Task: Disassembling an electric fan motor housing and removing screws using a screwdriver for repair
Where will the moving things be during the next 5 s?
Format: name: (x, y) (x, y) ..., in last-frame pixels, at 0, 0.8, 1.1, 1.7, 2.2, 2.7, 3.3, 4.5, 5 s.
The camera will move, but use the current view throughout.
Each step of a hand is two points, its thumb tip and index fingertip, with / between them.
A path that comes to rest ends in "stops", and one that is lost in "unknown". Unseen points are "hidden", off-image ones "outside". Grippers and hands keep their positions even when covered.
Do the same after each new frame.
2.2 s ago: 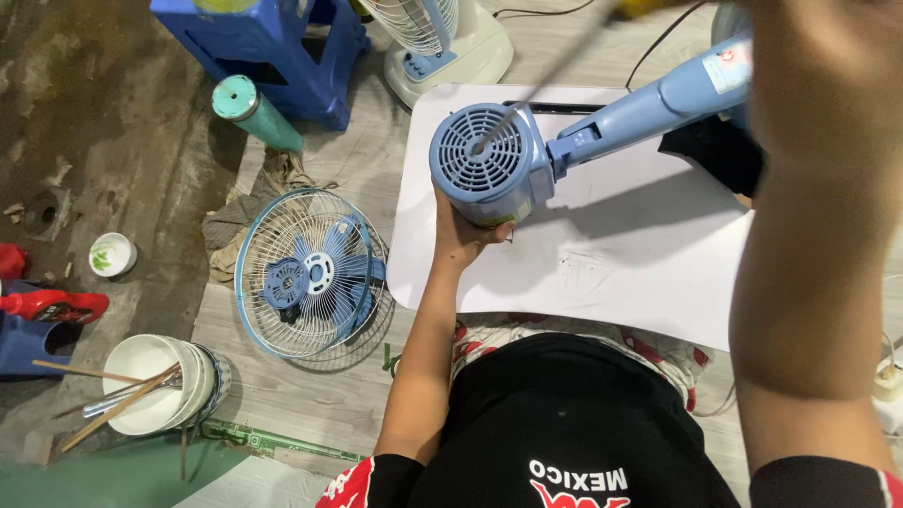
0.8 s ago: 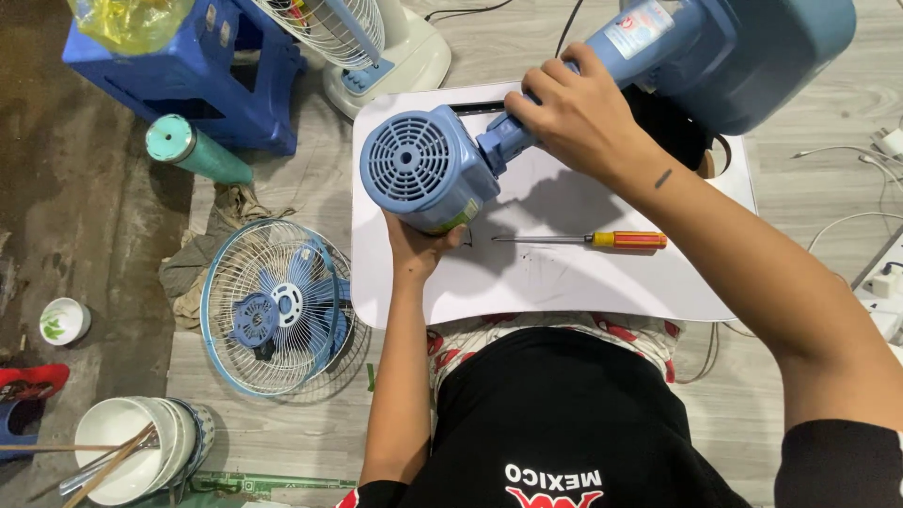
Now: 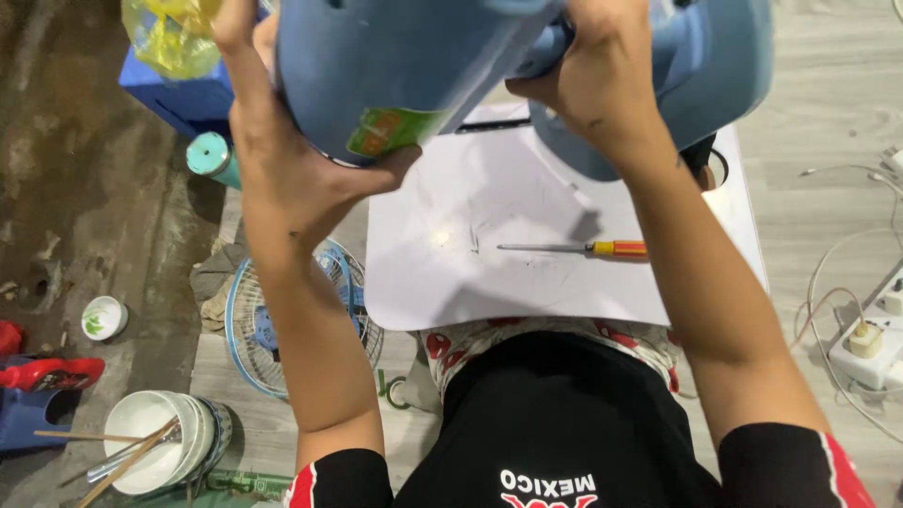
blue table fan body: (543, 63) (531, 93) (543, 84) (566, 68) (593, 48) (610, 89) (621, 87) (603, 18) (603, 21)
small black oscillation knob: hidden (849, 495) (849, 495) (849, 495) outside outside outside outside outside
right hand: (511, 87)/(548, 18) (521, 62)/(567, 41) unknown

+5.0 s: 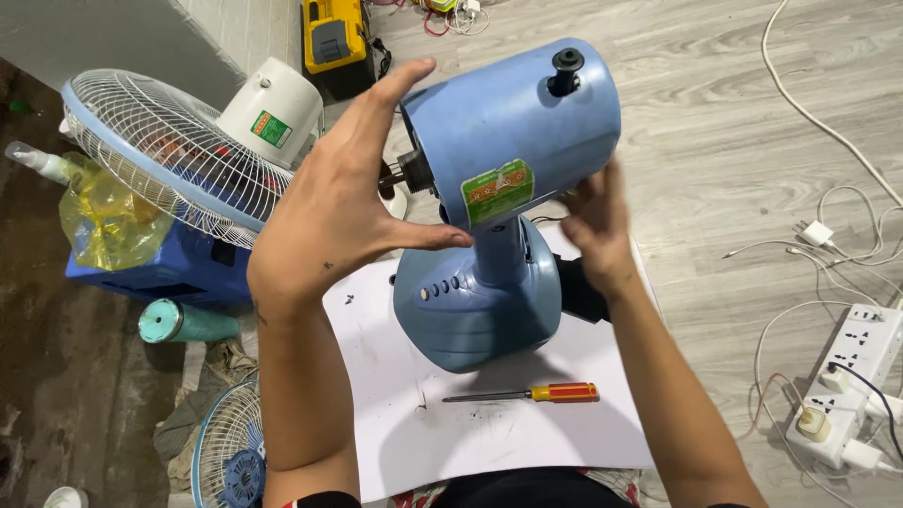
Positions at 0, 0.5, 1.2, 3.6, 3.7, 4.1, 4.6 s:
blue table fan body: (494, 219) (502, 227) (526, 218) (500, 266) stops
screwdriver with red and yellow handle: (529, 394) (529, 394) (529, 394) hidden (682, 351) (632, 369) (628, 378)
round blue slotted motor cover: (243, 477) (243, 477) (243, 477) (233, 476) (241, 471) (234, 468) (472, 410)
left hand: (474, 243)/(427, 64) (316, 236)/(299, 142) (483, 423)/(482, 392) (259, 469)/(243, 462) (255, 485)/(247, 473) (237, 482)/(225, 477) (426, 446)/(437, 423)
right hand: (565, 221)/(604, 139) (459, 266)/(508, 214) (484, 254)/(510, 221) unknown

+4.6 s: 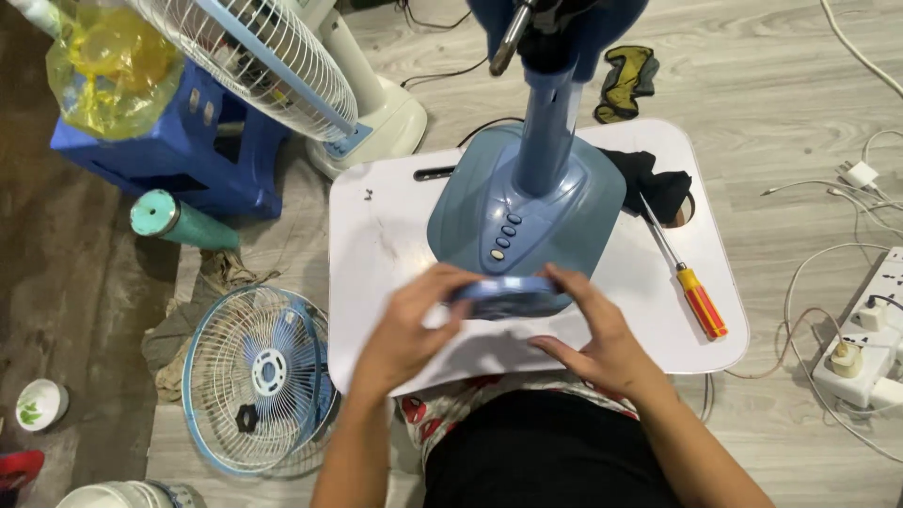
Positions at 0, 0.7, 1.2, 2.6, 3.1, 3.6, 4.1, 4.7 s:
blue table fan body: (547, 127) (538, 112) (513, 130) (494, 138) (472, 177) stops
round blue slotted motor cover: (508, 295) (575, 253) (552, 272) (634, 157) (624, 241) (504, 115) (482, 57) (477, 50)
left hand: (469, 303)/(483, 278) (587, 119)/(569, 79) (542, 138)/(519, 94) (527, 155)/(490, 125) (396, 179)/(401, 161) (394, 193)/(340, 139) (394, 118)/(349, 69) (386, 103)/(347, 51)
right hand: (536, 341)/(548, 266) (594, 261)/(610, 226) (570, 276)/(577, 238) (645, 111)/(628, 113) (713, 237)/(692, 197) (621, 136)/(655, 62) (593, 49)/(616, 1) (583, 46)/outside

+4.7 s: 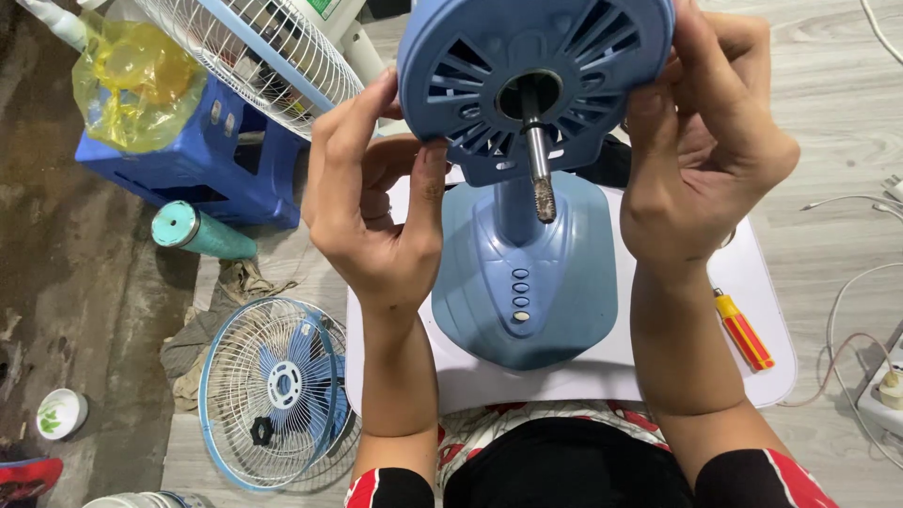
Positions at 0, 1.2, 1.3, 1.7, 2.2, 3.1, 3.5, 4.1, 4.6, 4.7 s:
left hand: (425, 136)/(387, 82) (487, 166)/(386, 52) (486, 168)/(383, 51) (490, 166)/(389, 52) (416, 133)/(359, 8) (424, 74)/outside (416, 112)/outside (482, 160)/(398, 17) (438, 132)/(398, 11) (429, 142)/(402, 12)
right hand: (648, 73)/(680, 3) (568, 164)/(661, 3) (571, 166)/(658, 10) (572, 158)/(652, 5) (686, 67)/outside outside (652, 28)/outside (631, 103)/outside (632, 106)/outside (637, 110)/outside

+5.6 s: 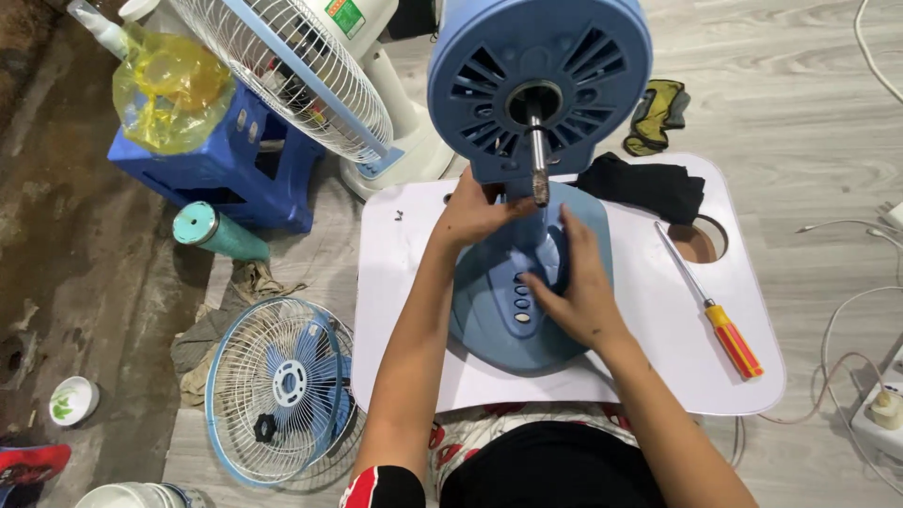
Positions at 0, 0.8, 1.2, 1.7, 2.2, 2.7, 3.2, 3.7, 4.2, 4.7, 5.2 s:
round blue slotted motor cover: (536, 92) (645, 113) (690, 115) (728, 117) (809, 124) (775, 136) (697, 142) (741, 136) (757, 135) (730, 126) (657, 119)
left hand: (536, 203)/(531, 167) (570, 235)/(506, 203) (531, 236)/(458, 183) (470, 245)/(332, 64) (487, 221)/(353, 62) (487, 225)/(348, 69) (469, 227)/(325, 76) (483, 227)/(337, 67) (486, 221)/(343, 63) (507, 230)/(349, 65) (480, 226)/(350, 75)
right hand: (526, 275)/(564, 202) (539, 285)/(541, 251) (619, 253)/(676, 187) (713, 263)/(861, 134) (711, 238)/(699, 253) (669, 232)/(740, 173) (648, 247)/(724, 160) (645, 245)/(643, 234) (639, 240)/(636, 229) (633, 248)/(630, 243) (582, 257)/(709, 92)

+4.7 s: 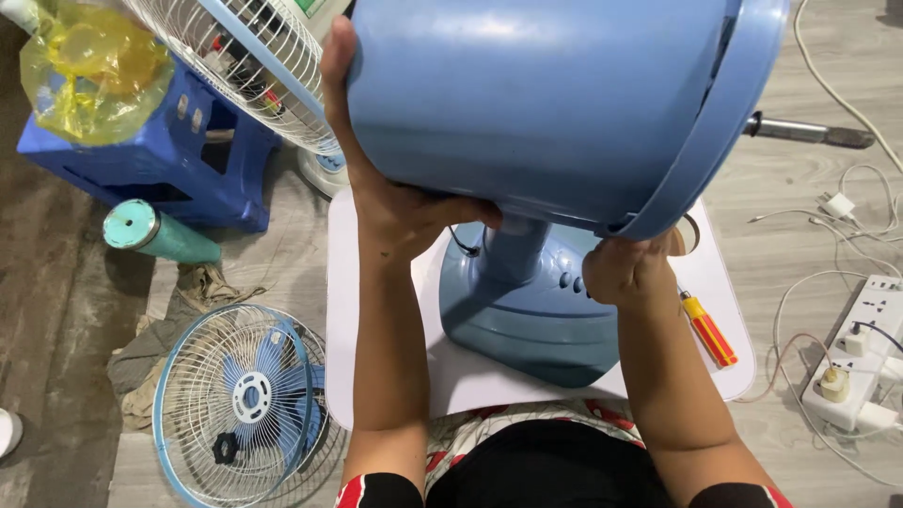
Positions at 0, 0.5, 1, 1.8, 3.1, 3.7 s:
round blue slotted motor cover: (720, 120) (709, 110) (736, 119) (718, 115) (695, 118) (671, 118)
left hand: (509, 230)/(327, 40) (481, 227)/(329, 51) (494, 231)/(351, 58) (496, 234)/(346, 57) (500, 224)/(339, 50) (495, 231)/(333, 53)
right hand: (619, 244)/(622, 239) (607, 263)/(790, 79) (645, 256)/(806, 68) (629, 245)/(775, 79) (700, 218)/(768, 57) (665, 211)/(738, 73)

